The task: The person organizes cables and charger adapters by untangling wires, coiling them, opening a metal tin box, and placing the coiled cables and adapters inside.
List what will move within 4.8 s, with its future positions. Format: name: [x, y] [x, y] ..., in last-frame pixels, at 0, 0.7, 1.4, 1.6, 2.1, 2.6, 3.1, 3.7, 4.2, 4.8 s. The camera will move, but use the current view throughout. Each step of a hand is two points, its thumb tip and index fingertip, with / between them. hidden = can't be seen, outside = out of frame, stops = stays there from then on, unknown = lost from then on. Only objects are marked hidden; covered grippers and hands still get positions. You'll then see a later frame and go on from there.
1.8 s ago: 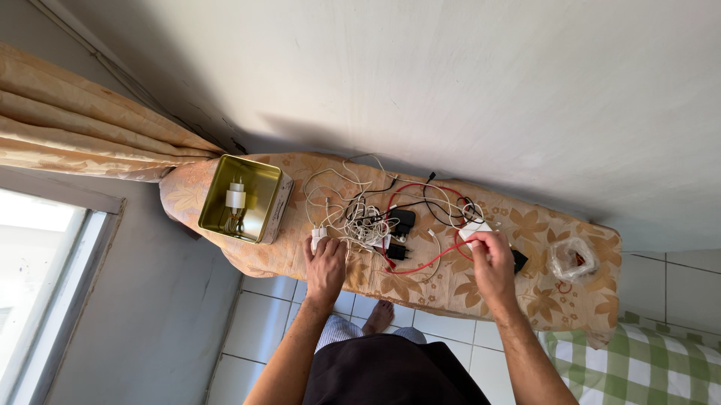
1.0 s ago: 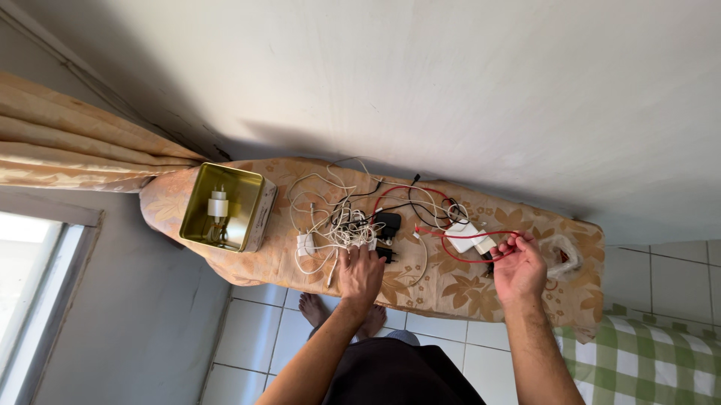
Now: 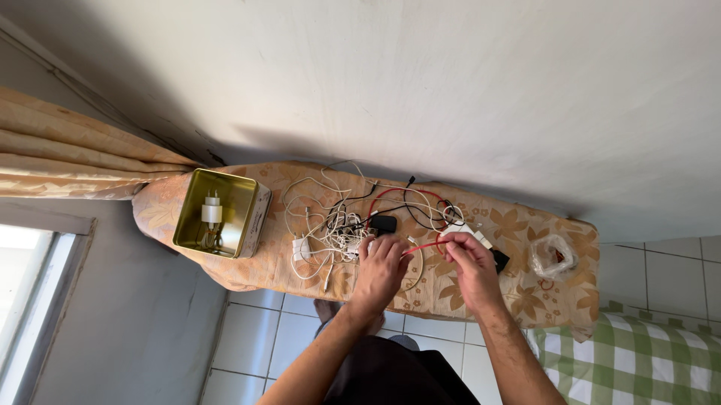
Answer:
red USB cable: [421, 239] [357, 193] [338, 202] [339, 175] [363, 179] [397, 189] [405, 196] [422, 198] [421, 195] [411, 201]
left hand: [409, 257]/[406, 250] [248, 196]/[279, 172] [355, 206]/[362, 208] [306, 170]/[317, 181] [324, 188]/[337, 197] [340, 201]/[362, 196] [382, 237]/[386, 247] [386, 247]/[399, 265] [355, 209]/[376, 205] [335, 211]/[360, 210]
right hand: [451, 247]/[444, 240] [432, 242]/[428, 231] [397, 226]/[400, 218] [409, 228]/[409, 222] [455, 221]/[451, 215] [469, 241]/[472, 235] [391, 230]/[390, 198] [399, 212]/[387, 209] [374, 249]/[369, 241] [361, 260]/[353, 243]

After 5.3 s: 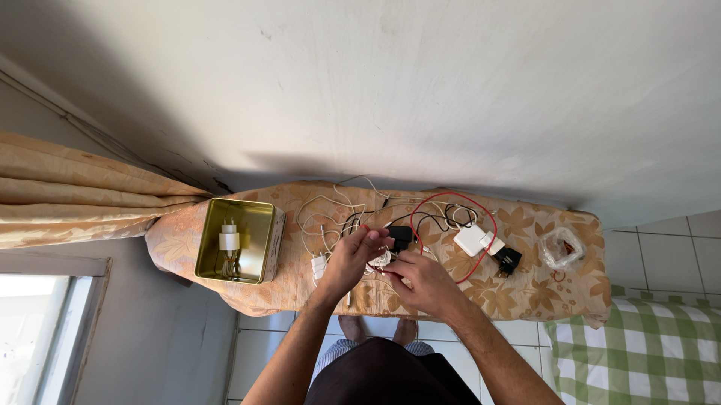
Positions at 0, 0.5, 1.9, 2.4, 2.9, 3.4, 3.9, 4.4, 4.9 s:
red USB cable: [419, 219] [426, 217] [415, 253] [389, 264] [382, 259] [379, 261] [388, 260] [373, 258] [385, 264]
left hand: [371, 231]/[385, 234] [392, 248]/[396, 275] [373, 236]/[386, 245] [386, 251]/[391, 273] [372, 238]/[383, 250] [373, 249]/[384, 268] [380, 243]/[388, 257] [370, 241]/[380, 257] [381, 258]/[376, 273]
right hand: [389, 277]/[385, 270] [402, 253]/[403, 249] [376, 303]/[378, 299] [396, 257]/[392, 251] [394, 259]/[386, 262] [391, 272]/[396, 271] [397, 248]/[390, 251] [394, 281]/[389, 278] [401, 253]/[393, 248]

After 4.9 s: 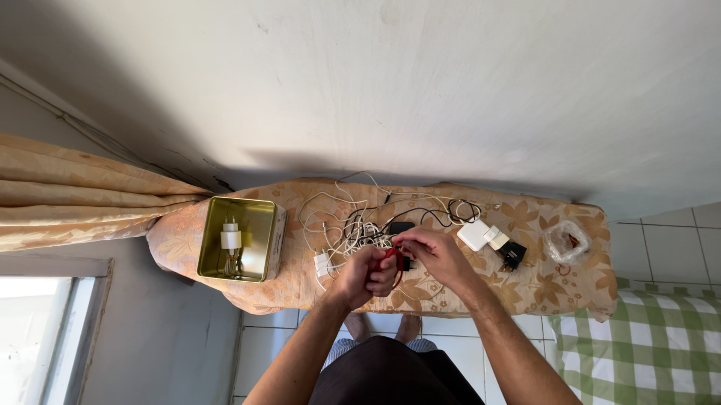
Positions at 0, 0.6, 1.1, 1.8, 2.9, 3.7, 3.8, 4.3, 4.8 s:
red USB cable: [385, 258] [384, 257] [387, 250] [392, 245] [391, 242] [424, 252] [428, 253] [440, 258] [447, 259]
left hand: [381, 252]/[377, 266] [363, 240]/[359, 253] [369, 231]/[382, 246] [398, 247]/[393, 254] [398, 250]/[393, 259] [433, 259]/[427, 267] [437, 261]/[431, 268] [451, 266]/[444, 276] [457, 265]/[450, 275]
right hand: [402, 246]/[394, 241] [409, 262]/[391, 253] [396, 262]/[387, 258] [402, 259]/[397, 251] [404, 281]/[401, 261] [537, 269]/[536, 263] [552, 268]/[549, 265] [559, 264]/[556, 266] [556, 267]/[561, 272]

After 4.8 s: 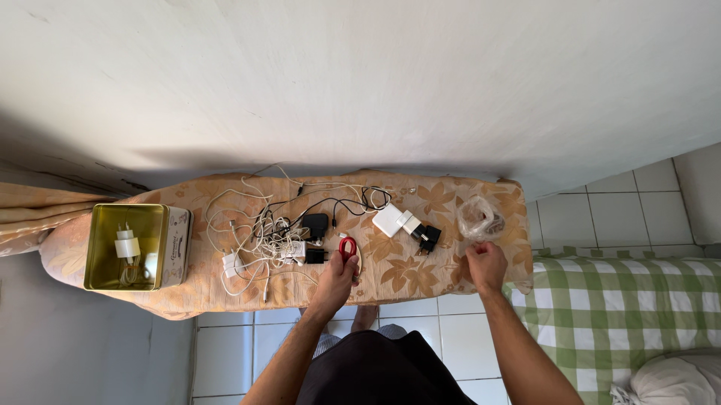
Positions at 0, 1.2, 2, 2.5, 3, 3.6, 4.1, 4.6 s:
red USB cable: [347, 250] [323, 262] [313, 265] [294, 253] [289, 245] [299, 260] [292, 257] [295, 248]
rubber band: [473, 249] [318, 270] [288, 270] [277, 264] stops
left hand: [355, 256]/[353, 266] [325, 271]/[322, 275] [312, 278]/[309, 279] [297, 263]/[299, 258] [291, 250]/[295, 252] [299, 271]/[300, 262] [292, 266]/[301, 265] [289, 250]/[297, 252]
right hand: [469, 248]/[475, 253] [338, 260]/[330, 269] [306, 271]/[309, 256] [301, 266]/[308, 257] [338, 250]/[336, 269] [308, 254]/[305, 245] [300, 266]/[310, 254] [317, 269]/[315, 281]

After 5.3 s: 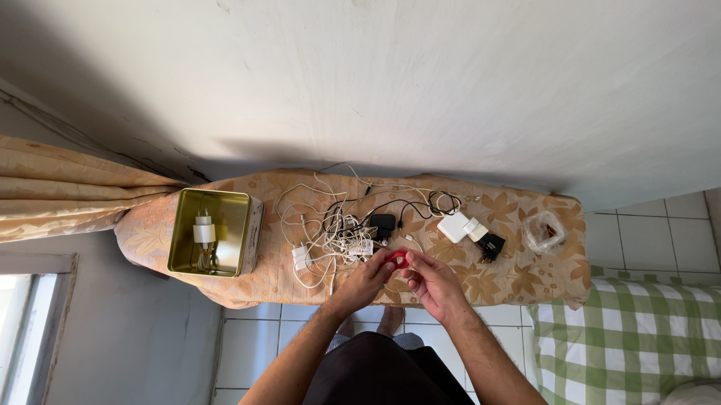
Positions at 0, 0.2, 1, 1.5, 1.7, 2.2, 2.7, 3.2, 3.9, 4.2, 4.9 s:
red USB cable: [397, 260] [392, 269] [390, 262] [388, 252] [392, 256] [401, 272] [406, 281] [427, 281] [458, 268] [452, 266] [451, 270]
left hand: [392, 263]/[396, 262] [394, 272]/[398, 264] [382, 257]/[390, 262] [368, 249]/[381, 244] [370, 248]/[381, 249] [389, 262]/[397, 267] [396, 270]/[399, 266] [414, 274]/[411, 272] [356, 262]/[364, 256] [362, 268]/[367, 262] [363, 272]/[368, 236]
right hand: [414, 254]/[406, 248] [404, 265]/[395, 261] [400, 262]/[394, 253] [410, 250]/[400, 250] [413, 252]/[398, 257] [408, 266]/[397, 264] [413, 270]/[405, 266] [428, 275]/[420, 275] [463, 263]/[457, 262] [456, 262]/[451, 260] [455, 263]/[450, 263]

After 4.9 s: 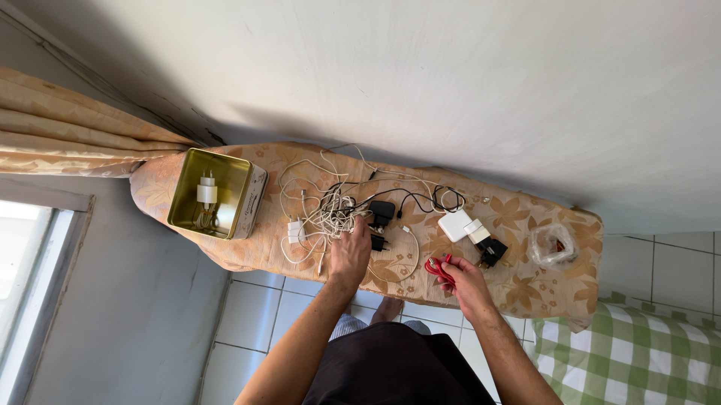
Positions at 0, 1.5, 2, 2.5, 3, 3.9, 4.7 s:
red USB cable: [439, 270] [400, 244] [396, 245] [395, 243] [389, 240] [388, 232] [388, 252]
left hand: [349, 257]/[360, 223] [346, 213]/[368, 217] [354, 220]/[364, 214] [354, 222]/[365, 215] [360, 225]/[367, 217] [362, 233]/[367, 224] [360, 235]/[368, 226]
right hand: [445, 264]/[440, 263] [403, 239]/[407, 233] [396, 235]/[397, 224] [393, 230]/[390, 228] [384, 232]/[390, 218] [382, 233]/[387, 218] [383, 237]/[381, 228]

